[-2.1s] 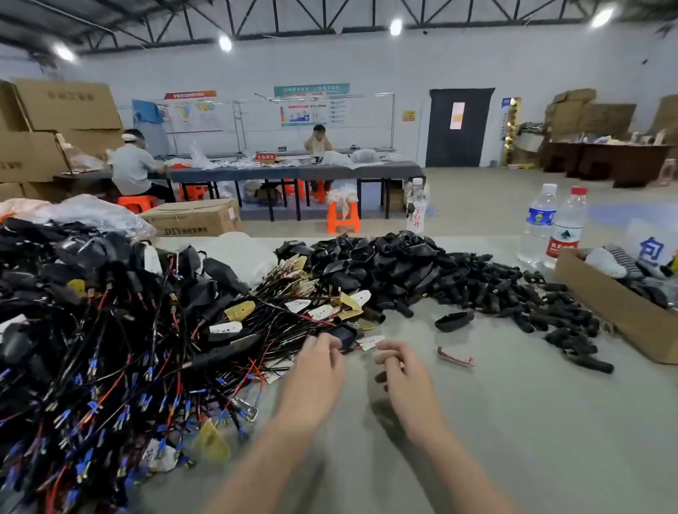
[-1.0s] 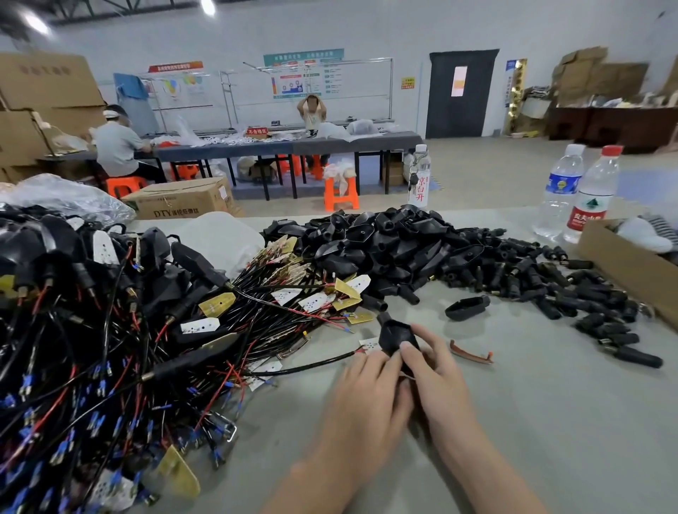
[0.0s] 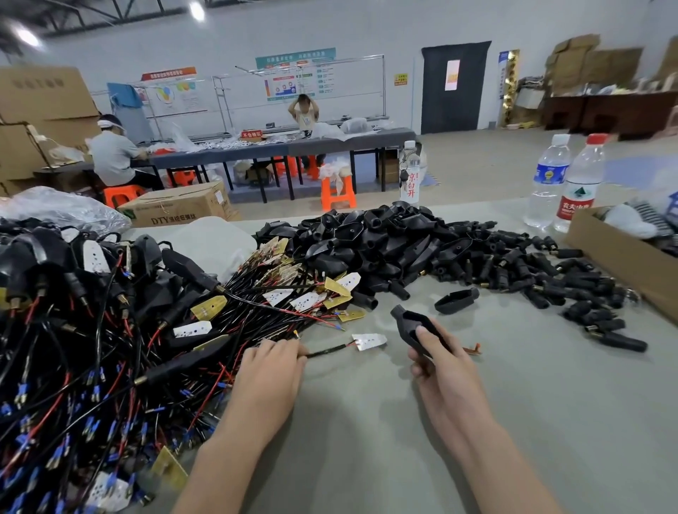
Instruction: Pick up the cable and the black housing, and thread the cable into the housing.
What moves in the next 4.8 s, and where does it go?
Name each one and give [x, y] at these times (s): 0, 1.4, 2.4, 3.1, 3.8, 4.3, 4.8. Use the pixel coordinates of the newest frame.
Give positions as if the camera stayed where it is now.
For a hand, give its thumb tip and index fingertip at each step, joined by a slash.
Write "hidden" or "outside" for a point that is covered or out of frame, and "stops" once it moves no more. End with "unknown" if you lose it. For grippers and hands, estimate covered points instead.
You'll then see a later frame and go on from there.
black plastic housing: [420, 332] [416, 348] stops
black cable with LED board and red wire: [309, 355] [289, 334] [303, 346] [306, 346] [307, 337] stops
left hand: [305, 348]/[310, 345] [263, 330]/[265, 336] [275, 333]/[277, 349] [274, 336]/[280, 348] [274, 333]/[291, 347] [280, 332]/[286, 342] [289, 328]/[287, 331]
right hand: [413, 332]/[416, 320] [423, 334]/[410, 327] [431, 333]/[420, 321] [430, 336]/[417, 323] [428, 334]/[424, 329] [431, 332]/[433, 331] [433, 332]/[431, 330]

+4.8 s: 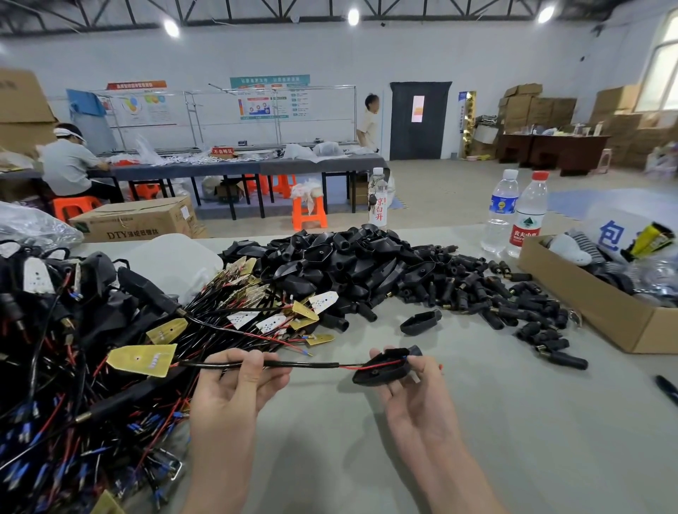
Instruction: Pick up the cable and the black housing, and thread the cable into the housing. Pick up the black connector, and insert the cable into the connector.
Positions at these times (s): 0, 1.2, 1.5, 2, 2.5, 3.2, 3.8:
black plastic housing: [383, 368] [377, 377] [354, 386] [343, 386] [329, 385] [423, 446] [544, 418]
black cable with LED board and red wire: [270, 365] [396, 366] [407, 368] [399, 368] [393, 361] [375, 351] [398, 395]
left hand: [253, 353]/[251, 356] [294, 373]/[296, 363] [309, 379]/[308, 374] [321, 381]/[321, 381] [311, 382]/[318, 372] [397, 445]/[391, 440] [316, 381]/[335, 391]
right hand: [397, 354]/[396, 352] [422, 353]/[409, 349] [392, 357]/[377, 349] [372, 361]/[361, 354] [386, 349]/[356, 339] [382, 358]/[360, 372] [428, 392]/[410, 376]

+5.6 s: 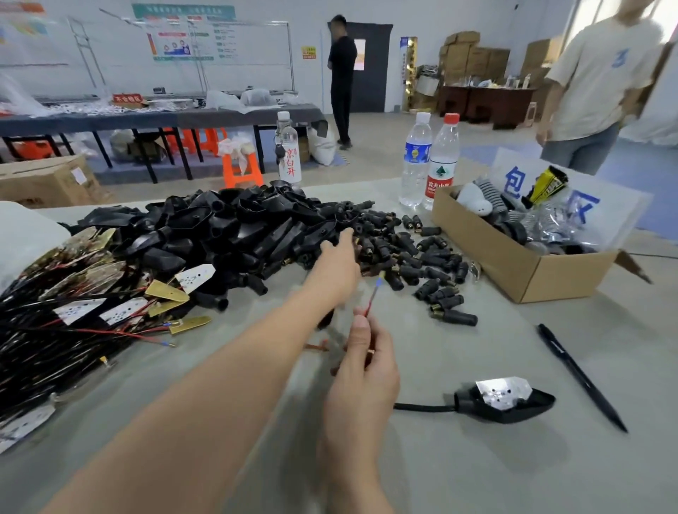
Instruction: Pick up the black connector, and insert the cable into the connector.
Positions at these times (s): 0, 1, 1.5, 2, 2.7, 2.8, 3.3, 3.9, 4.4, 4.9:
black cable with LED board and red wire: [408, 407] [326, 415] [341, 412] [344, 413] [336, 419] [330, 420] [313, 426] [247, 396] [252, 403] [255, 401]
black connector with brass thread: hidden [139, 379] [148, 379] [148, 380] [155, 378] [158, 381] [204, 417] [158, 395] stops
left hand: [348, 263]/[350, 233] [147, 377]/[145, 375] [153, 380]/[161, 355] [143, 385]/[158, 351] [162, 381]/[158, 369] [160, 381]/[158, 368] [179, 380]/[212, 379] [126, 379]/[153, 374] [119, 375]/[149, 369] [120, 370]/[153, 362]
right hand: [364, 318]/[348, 313] [223, 386]/[222, 403] [250, 368]/[245, 388] [258, 359]/[254, 377] [244, 368]/[242, 389] [234, 374]/[232, 394] [228, 370]/[218, 383] [218, 394]/[198, 385] [216, 413]/[198, 401] [219, 411]/[203, 409]

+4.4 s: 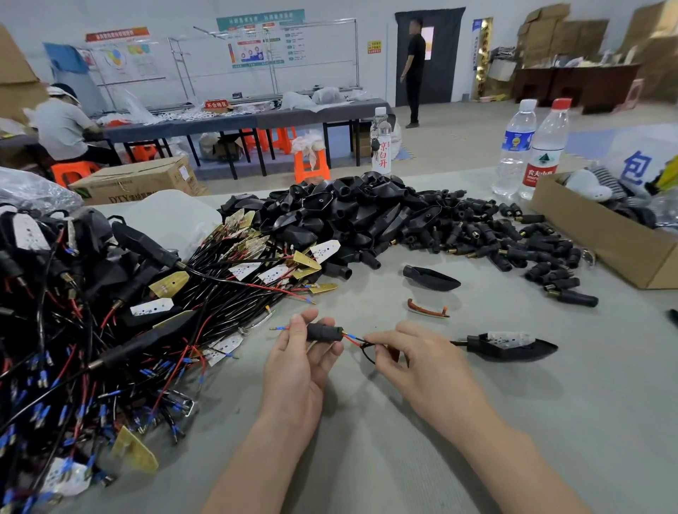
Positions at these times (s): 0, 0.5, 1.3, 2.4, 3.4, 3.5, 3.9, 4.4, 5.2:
black cable with LED board and red wire: [403, 343] [403, 342] [408, 347] [458, 362] [405, 348] stops
black connector with brass thread: [323, 333] [329, 331] [337, 332] [333, 331] [342, 334] [339, 333] [341, 333] [347, 337] [358, 332]
left hand: [299, 314]/[318, 312] [304, 309]/[323, 306] [313, 311]/[334, 313] [311, 309]/[331, 310] [319, 311]/[342, 313] [314, 309]/[338, 311] [315, 309]/[332, 303] [308, 309]/[323, 303] [326, 314]/[341, 306]
right hand: [374, 348]/[359, 338] [375, 348]/[363, 344] [371, 331]/[363, 323] [368, 335]/[365, 325] [368, 344]/[363, 329] [369, 345]/[364, 330] [373, 344]/[365, 338] [373, 345]/[366, 340] [375, 341]/[367, 317]

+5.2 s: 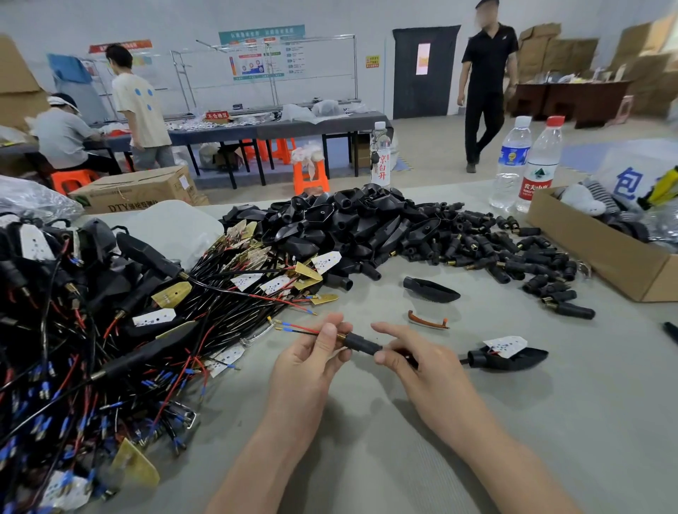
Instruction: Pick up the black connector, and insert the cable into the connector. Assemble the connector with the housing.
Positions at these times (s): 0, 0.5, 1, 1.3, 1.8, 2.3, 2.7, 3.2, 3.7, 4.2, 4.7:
black plastic housing: [507, 359] [518, 354] [494, 354] [494, 354] [469, 360] [402, 353] [397, 346] [396, 351] [388, 340] [399, 336] [398, 329]
black cable with LED board and red wire: [403, 356] [372, 353] [387, 349] [394, 348] [325, 338] [297, 337] [282, 337] [283, 336] [275, 341] [279, 338] [288, 330]
black connector with brass thread: [360, 343] [331, 344] [365, 344] [374, 343] [377, 347] [360, 344] [343, 338] [347, 339] [333, 336] [335, 329] [342, 326]
left hand: [328, 326]/[343, 317] [276, 318]/[293, 310] [309, 313]/[329, 307] [294, 312]/[316, 305] [243, 307]/[262, 298] [345, 337]/[350, 333] [323, 328]/[333, 327] [330, 328]/[340, 328] [316, 332]/[328, 322] [321, 327]/[328, 315] [326, 327]/[332, 309]
right hand: [377, 353]/[369, 329] [445, 334]/[443, 336] [365, 355]/[365, 338] [378, 354]/[378, 340] [383, 355]/[382, 345] [378, 358]/[381, 331] [398, 355]/[398, 347] [392, 361]/[384, 339] [404, 333]/[404, 316] [416, 318]/[403, 325] [416, 326]/[406, 313]

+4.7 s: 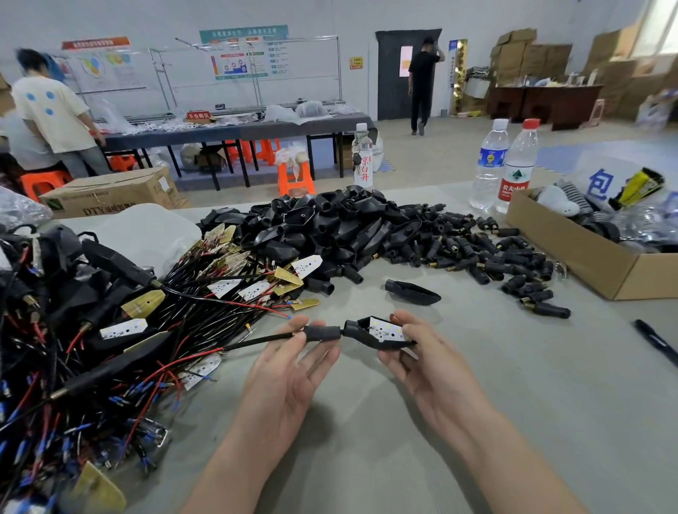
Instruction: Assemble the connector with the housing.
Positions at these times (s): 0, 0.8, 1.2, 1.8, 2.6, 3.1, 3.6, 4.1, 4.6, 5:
black plastic housing: [378, 334] [393, 336] [390, 339] [397, 337] [403, 328] [400, 335] [401, 336] [395, 342] stops
black connector with brass thread: [321, 333] [331, 337] [324, 338] [313, 335] [329, 329] [341, 339] [340, 336] [338, 341] stops
left hand: [305, 334]/[311, 316] [311, 335]/[318, 319] [294, 327]/[308, 320] [268, 323]/[280, 317] [260, 321]/[279, 324] [300, 328]/[314, 319] [287, 325]/[297, 327] [327, 343]/[326, 330] [333, 347]/[329, 329] [325, 338]/[333, 330]
right hand: [397, 331]/[387, 317] [392, 329]/[389, 316] [381, 335]/[381, 320] [387, 335]/[389, 320] [398, 322]/[384, 322] [398, 318]/[376, 323] [390, 323]/[377, 322] [385, 329]/[375, 323] [383, 330]/[371, 329] [378, 331]/[370, 329]

